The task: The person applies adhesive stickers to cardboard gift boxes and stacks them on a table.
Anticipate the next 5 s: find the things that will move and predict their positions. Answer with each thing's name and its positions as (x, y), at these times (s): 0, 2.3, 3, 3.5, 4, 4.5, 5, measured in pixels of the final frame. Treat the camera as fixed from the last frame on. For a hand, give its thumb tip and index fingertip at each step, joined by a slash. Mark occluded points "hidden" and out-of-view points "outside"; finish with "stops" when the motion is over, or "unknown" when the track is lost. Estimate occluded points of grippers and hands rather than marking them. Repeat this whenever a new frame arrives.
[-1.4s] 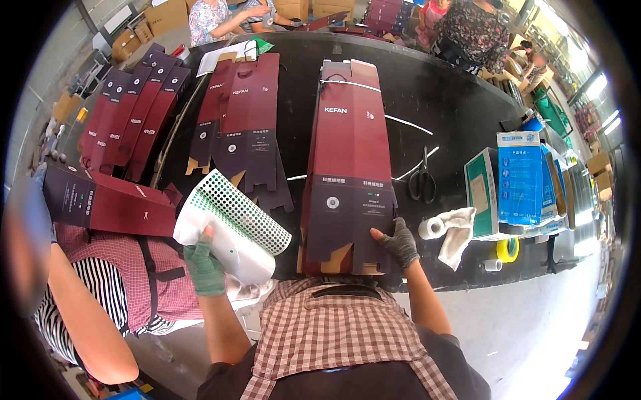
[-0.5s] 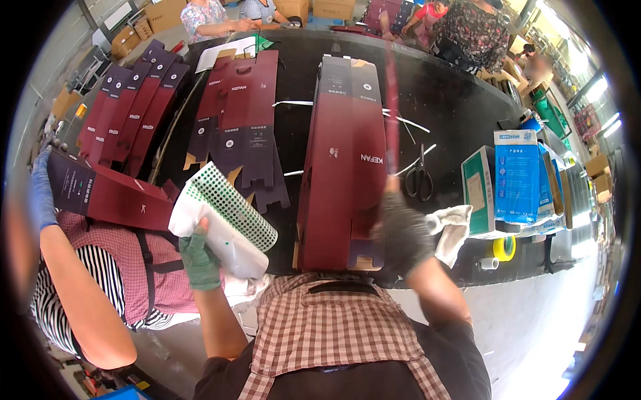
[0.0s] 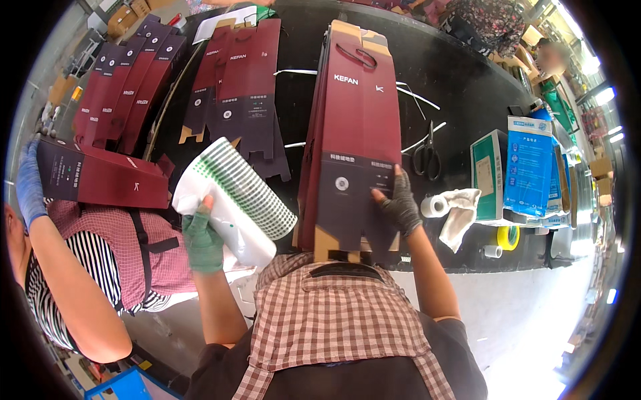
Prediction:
green dot sticker sheet: (233, 202) (292, 181) (282, 172) (258, 179) (182, 192) (173, 211) (286, 187)
flat maroon KEFAN gift box: (357, 140) (349, 141) (349, 141) (352, 142) (370, 132) (232, 66) (217, 100)
left hand: (206, 200)/(204, 184) (249, 184)/(251, 178) (237, 172)/(241, 166) (207, 179)/(217, 170) (152, 207)/(159, 197) (150, 229)/(156, 219) (278, 208)/(282, 200)
right hand: (376, 190)/(399, 161) (380, 176)/(381, 173) (372, 177)/(372, 174) (381, 194)/(392, 189) (421, 182)/(416, 160) (292, 92)/(306, 65) (297, 211)/(296, 194)

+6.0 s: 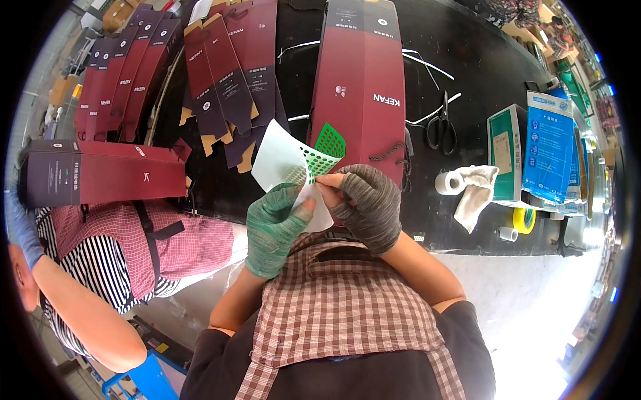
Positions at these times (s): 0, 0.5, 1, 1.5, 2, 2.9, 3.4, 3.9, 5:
green dot sticker sheet: (298, 172) (298, 169) (284, 169) (256, 159) (230, 160) (228, 165) (220, 163) (219, 162) (239, 168)
left hand: (312, 202)/(312, 188) (310, 203)/(308, 184) (278, 184)/(281, 178) (225, 170)/(227, 160) (213, 170)/(216, 162) (212, 175)/(214, 169) (210, 175)/(212, 167) (208, 178)/(208, 168) (212, 181)/(219, 167)
right hand: (323, 193)/(325, 178) (322, 190)/(323, 178) (362, 178)/(360, 177) (402, 91)/(400, 91) (360, 26)/(360, 27) (359, 26)/(359, 25) (338, 63)/(343, 55) (336, 109)/(362, 83) (405, 135)/(399, 120)

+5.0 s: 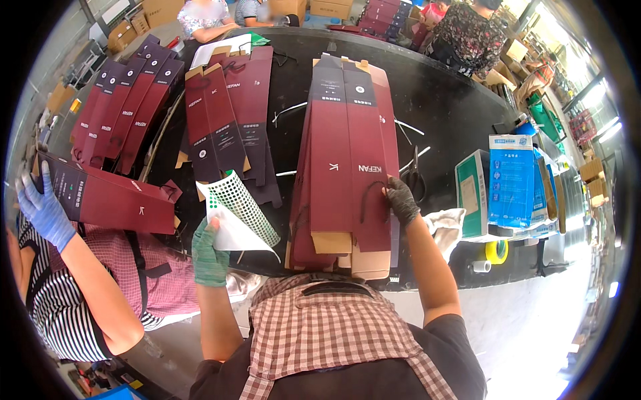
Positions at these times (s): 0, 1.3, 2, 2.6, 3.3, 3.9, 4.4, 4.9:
green dot sticker sheet: (238, 213) (225, 220) (252, 207) (272, 209) (289, 207) (288, 207) (294, 206) (285, 203)
flat maroon KEFAN gift box: (348, 155) (346, 163) (346, 166) (333, 163) stops
left hand: (214, 221)/(220, 210) (196, 230)/(200, 219) (219, 208)/(227, 197) (257, 218)/(264, 212) (297, 233)/(296, 223) (297, 236)/(298, 224) (297, 231)/(296, 221) (284, 222)/(283, 212)
right hand: (381, 189)/(376, 176) (348, 143)/(352, 115) (360, 232)/(384, 204) (354, 230)/(360, 207) (309, 226)/(310, 214) (311, 224)/(311, 216) (321, 220)/(322, 213) (360, 193)/(363, 190)

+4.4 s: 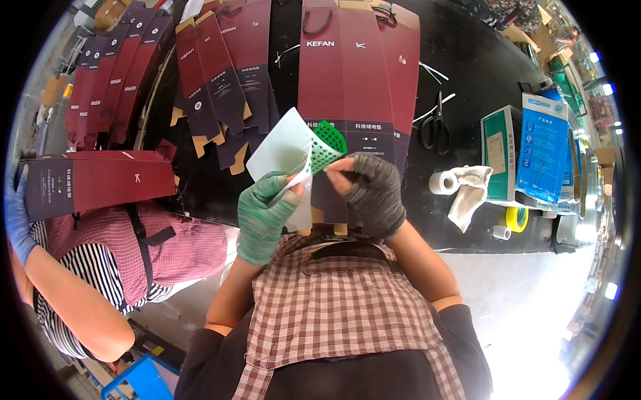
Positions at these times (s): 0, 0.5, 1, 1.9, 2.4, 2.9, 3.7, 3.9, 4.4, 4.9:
green dot sticker sheet: (296, 160) (286, 156) (289, 154) (208, 182) (235, 188) (321, 169) (284, 169) (285, 167) (281, 175) (284, 181)
flat maroon KEFAN gift box: (346, 105) (346, 105) (346, 105) (337, 77) (193, 75) stops
left hand: (301, 190)/(300, 178) (285, 180)/(283, 168) (283, 178)/(281, 166) (160, 195)/(163, 181) (221, 195)/(227, 184) (206, 172)/(273, 137) (247, 151)/(267, 137) (255, 159)/(257, 137) (275, 173)/(269, 149) (257, 202)/(270, 168)
right hand: (331, 176)/(332, 167) (377, 140)/(380, 137) (373, 141)/(374, 137) (382, 119)/(376, 106) (275, 211)/(282, 132) (326, 165)/(340, 134) (318, 158)/(314, 132) (326, 146)/(320, 114) (322, 168)/(320, 144) (294, 204)/(274, 177)

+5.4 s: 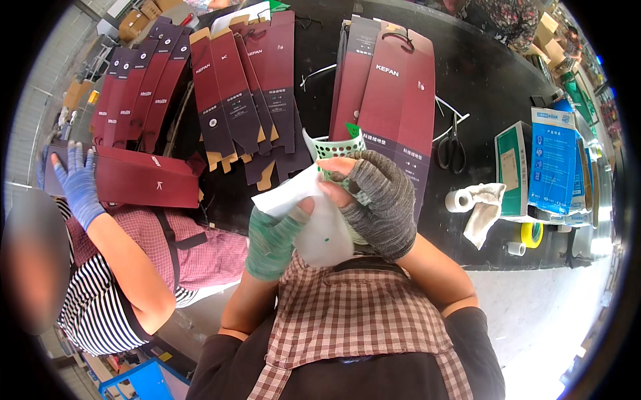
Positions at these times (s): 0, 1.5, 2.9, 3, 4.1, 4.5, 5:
green dot sticker sheet: (316, 198) (324, 198) (260, 191) (259, 191) (248, 189) (236, 197) (226, 208)
flat maroon KEFAN gift box: (394, 128) (394, 128) (394, 128) (394, 128) (397, 139) (396, 118) (373, 126)
left hand: (311, 205)/(309, 180) (327, 211)/(318, 189) (226, 180)/(222, 166) (225, 180)/(222, 166) (214, 179)/(213, 163) (204, 188)/(209, 175) (198, 198)/(201, 185)
right hand: (324, 189)/(326, 162) (340, 187)/(339, 171) (413, 167)/(415, 164) (413, 167)/(415, 164) (420, 170)/(429, 155) (395, 129)/(412, 94) (397, 184)/(419, 158)

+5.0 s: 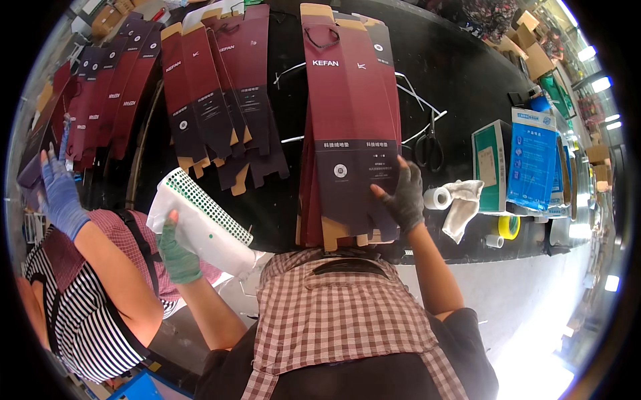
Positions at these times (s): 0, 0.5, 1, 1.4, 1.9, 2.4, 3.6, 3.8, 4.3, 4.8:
green dot sticker sheet: (202, 220) (246, 151) (296, 155) (331, 154) (337, 178) (339, 157) (342, 159) (329, 158) (259, 165) (265, 156)
flat maroon KEFAN gift box: (353, 128) (347, 118) (354, 113) stops
left hand: (173, 213)/(175, 197) (208, 133)/(217, 119) (270, 159)/(276, 138) (272, 199)/(304, 163) (313, 194)/(313, 181) (336, 195)/(329, 175) (332, 194)/(327, 184) (293, 164)/(288, 163) (206, 150)/(214, 142) (211, 144)/(218, 137)
right hand: (376, 186)/(398, 159) (355, 186)/(376, 161) (327, 177)/(332, 148) (330, 221)/(318, 188) (340, 209)/(346, 188) (345, 184)/(351, 162) (352, 186)/(354, 169) (390, 160)/(382, 152) (370, 147)/(371, 142) (370, 149)/(371, 146)

